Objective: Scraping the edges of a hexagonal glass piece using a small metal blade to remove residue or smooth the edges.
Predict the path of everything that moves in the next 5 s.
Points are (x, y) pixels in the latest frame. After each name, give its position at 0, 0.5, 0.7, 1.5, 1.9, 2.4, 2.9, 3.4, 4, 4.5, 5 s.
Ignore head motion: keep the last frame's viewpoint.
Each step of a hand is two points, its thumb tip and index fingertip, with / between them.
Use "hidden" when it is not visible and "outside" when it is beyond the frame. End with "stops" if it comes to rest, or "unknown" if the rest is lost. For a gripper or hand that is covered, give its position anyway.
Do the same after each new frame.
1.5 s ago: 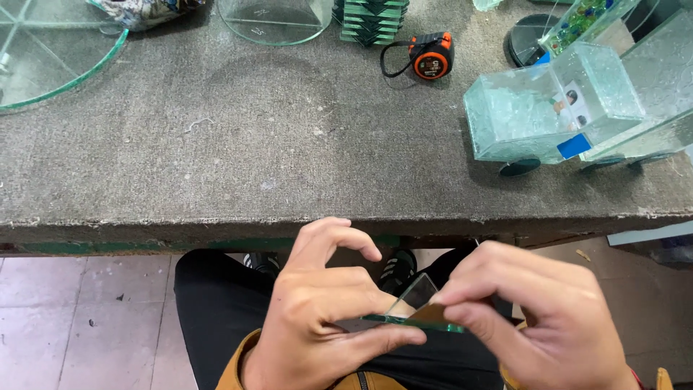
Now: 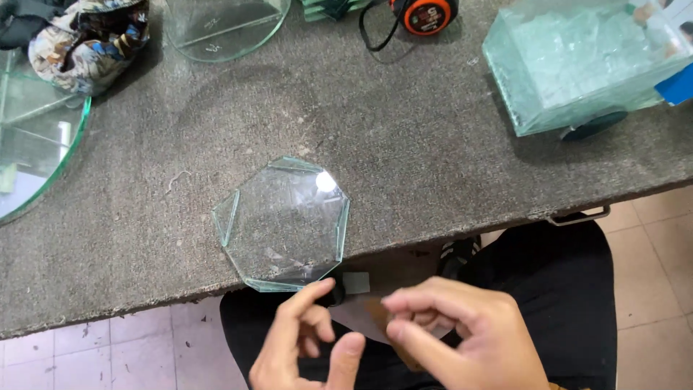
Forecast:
polygonal glass piece with triangular tabs: (284, 225) (284, 225) (284, 225) (294, 261) (296, 261) (297, 260) (296, 262) (296, 263) (297, 263) (297, 257) (243, 255)
metal snap-off blade: (392, 331) (376, 322) (382, 296) (358, 317) (355, 318) (359, 325) (359, 327) (357, 334) (360, 330) (358, 304) (410, 280)
left hand: (356, 325)/(329, 281) (327, 344)/(287, 305) (315, 272)/(314, 268) (325, 292)/(321, 279) (325, 293)/(336, 281) (327, 292)/(340, 281) (324, 291)/(339, 282) (324, 291)/(337, 283) (326, 290)/(338, 283) (326, 281)/(337, 273) (240, 257)/(241, 255)
right hand: (391, 322)/(386, 309) (381, 330)/(388, 336) (380, 305)/(381, 289) (358, 300)/(361, 283) (354, 296)/(358, 292) (355, 295)/(363, 301) (354, 292)/(368, 303) (352, 298)/(366, 313) (356, 290)/(370, 305) (353, 263)/(366, 283) (407, 250)/(411, 267)

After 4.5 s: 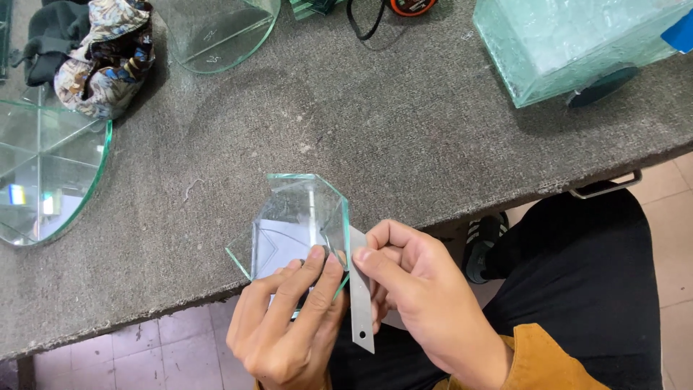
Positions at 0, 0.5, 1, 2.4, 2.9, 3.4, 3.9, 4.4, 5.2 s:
polygonal glass piece with triangular tabs: (297, 248) (239, 249) (271, 379) outside outside outside outside outside (307, 357)
metal snap-off blade: (362, 289) (404, 261) (394, 344) (407, 349) (452, 344) (436, 386) (443, 380) (461, 369) (437, 362)
left hand: (326, 268)/(336, 260) (237, 250)/(237, 248) (281, 385)/(306, 354) outside/(345, 375) outside outside outside outside (342, 377)/(341, 368)
right hand: (354, 250)/(368, 269) (398, 231)/(405, 248) (426, 369)/(380, 336) (423, 378)/(383, 365) (448, 332)/(454, 336) (422, 387)/(422, 378) (430, 374)/(427, 363) (453, 342)/(462, 354) (427, 314)/(446, 337)

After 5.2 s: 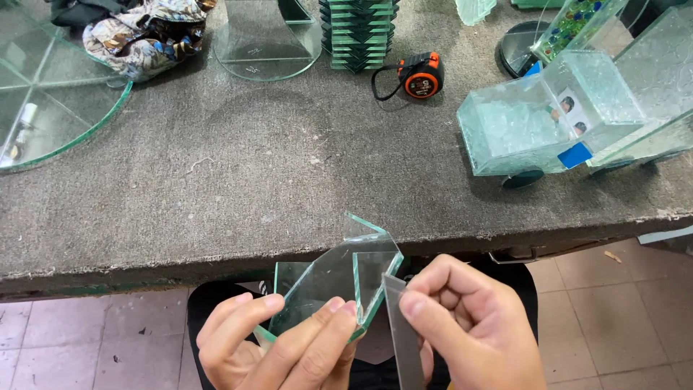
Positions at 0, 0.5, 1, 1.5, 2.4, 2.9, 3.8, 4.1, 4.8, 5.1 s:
polygonal glass piece with triangular tabs: (332, 290) (347, 309) (336, 326) (341, 326) (347, 332) (344, 336) (346, 340) (350, 342) (352, 350) (352, 358)
metal snap-off blade: (404, 334) (464, 293) (405, 322) (396, 317) (404, 325) (407, 325) (407, 335) (411, 336) (414, 345) (418, 350)
left hand: (349, 315)/(349, 309) (340, 311)/(350, 304) (333, 331)/(345, 316) (327, 338)/(341, 318) (330, 347)/(343, 330) (326, 353)/(342, 333) (333, 358)/(348, 337) (338, 359)/(350, 340) (338, 367)/(353, 345) (338, 379)/(352, 351)
right hand: (402, 297)/(413, 316) (468, 273)/(462, 261) (405, 328)/(389, 329) (413, 348)/(376, 333) (424, 369)/(384, 338) (433, 375)/(388, 340) (439, 377)/(392, 349) (439, 378)/(392, 348) (448, 385)/(398, 358) outside/(402, 362)

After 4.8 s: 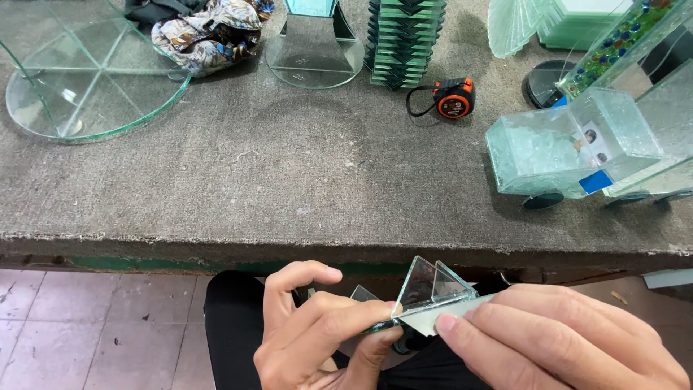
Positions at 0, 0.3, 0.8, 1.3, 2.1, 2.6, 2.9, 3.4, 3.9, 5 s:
polygonal glass piece with triangular tabs: (398, 311) (400, 316) (403, 324) (403, 333) (415, 330) (415, 330) (416, 331) (423, 333) (375, 256) (326, 204)
metal snap-off blade: (453, 313) (457, 316) (490, 321) (450, 319) (455, 312) (459, 326) (460, 326) (464, 328) (521, 272) (412, 303)
left hand: (389, 321)/(397, 310) (391, 329)/(397, 314) (394, 336)/(400, 322) (402, 339)/(406, 328) (416, 335)/(418, 332) (416, 334)/(418, 331) (414, 332)/(416, 327) (424, 333)/(423, 332) (376, 270)/(374, 261) (299, 271)/(306, 279)
right hand: (483, 346)/(437, 323) (485, 349)/(441, 326) (484, 312)/(468, 309) (453, 307)/(451, 313) (460, 299)/(460, 306) (463, 314)/(459, 318) (463, 314)/(460, 316) (464, 320)/(462, 320) (519, 245)/(511, 254) (413, 285)/(398, 284)

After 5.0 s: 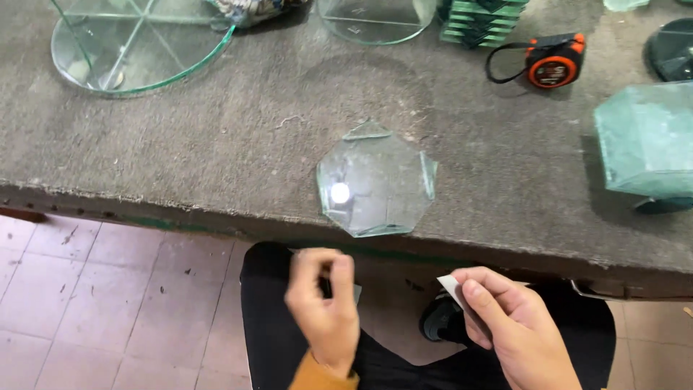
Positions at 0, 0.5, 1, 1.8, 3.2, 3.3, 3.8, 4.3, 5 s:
polygonal glass piece with triangular tabs: (376, 182) (374, 179) (369, 177) (368, 190) (382, 188) (390, 183) (421, 203) (428, 206) (433, 202)
metal snap-off blade: (463, 304) (462, 304) (453, 293) (405, 278) (461, 291) (463, 284) (421, 283) (402, 298) (405, 293)
left hand: (339, 256)/(346, 266) (376, 233)/(374, 241) (366, 229)/(366, 239) (359, 237)/(361, 240) (372, 221)/(372, 221) (379, 206)/(389, 197) (440, 200)/(429, 214) (445, 205)/(450, 213) (433, 205)/(456, 209)
right hand: (467, 284)/(449, 280) (462, 278)/(444, 285) (449, 275)/(431, 253) (402, 269)/(395, 274) (468, 275)/(460, 283) (470, 266)/(465, 276) (437, 268)/(444, 250) (429, 264)/(438, 284) (432, 262)/(443, 276)

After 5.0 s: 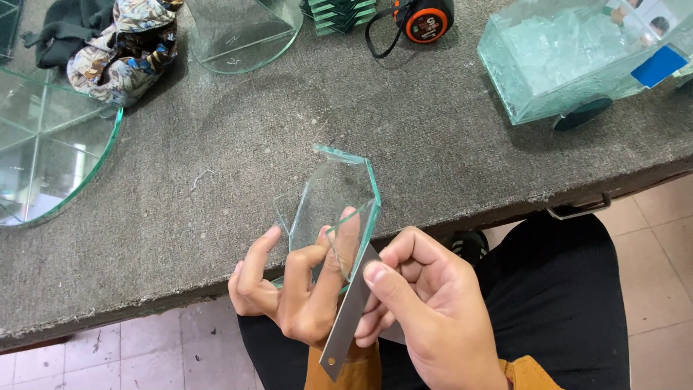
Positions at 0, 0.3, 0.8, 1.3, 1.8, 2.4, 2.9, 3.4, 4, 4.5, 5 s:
metal snap-off blade: (350, 311) (354, 308) (353, 296) (366, 293) (365, 274) (375, 257) (377, 262) (376, 258) (378, 237) (377, 246) (437, 294)
left hand: (334, 220)/(357, 215) (337, 226)/(360, 212) (330, 230)/(360, 214) (336, 229)/(360, 215) (363, 238)/(366, 221) (372, 239)/(366, 219) (358, 233)/(364, 215) (342, 231)/(366, 218) (352, 223)/(368, 223) (359, 236)/(364, 217) (332, 214)/(347, 217)
right hand: (367, 269)/(384, 278) (376, 266)/(392, 276) (377, 253)/(386, 270) (391, 253)/(400, 270) (390, 234)/(400, 249) (399, 218)/(409, 233) (401, 220)/(409, 236) (400, 218)/(406, 234) (404, 198)/(413, 213) (400, 205)/(409, 217) (442, 269)/(439, 279)

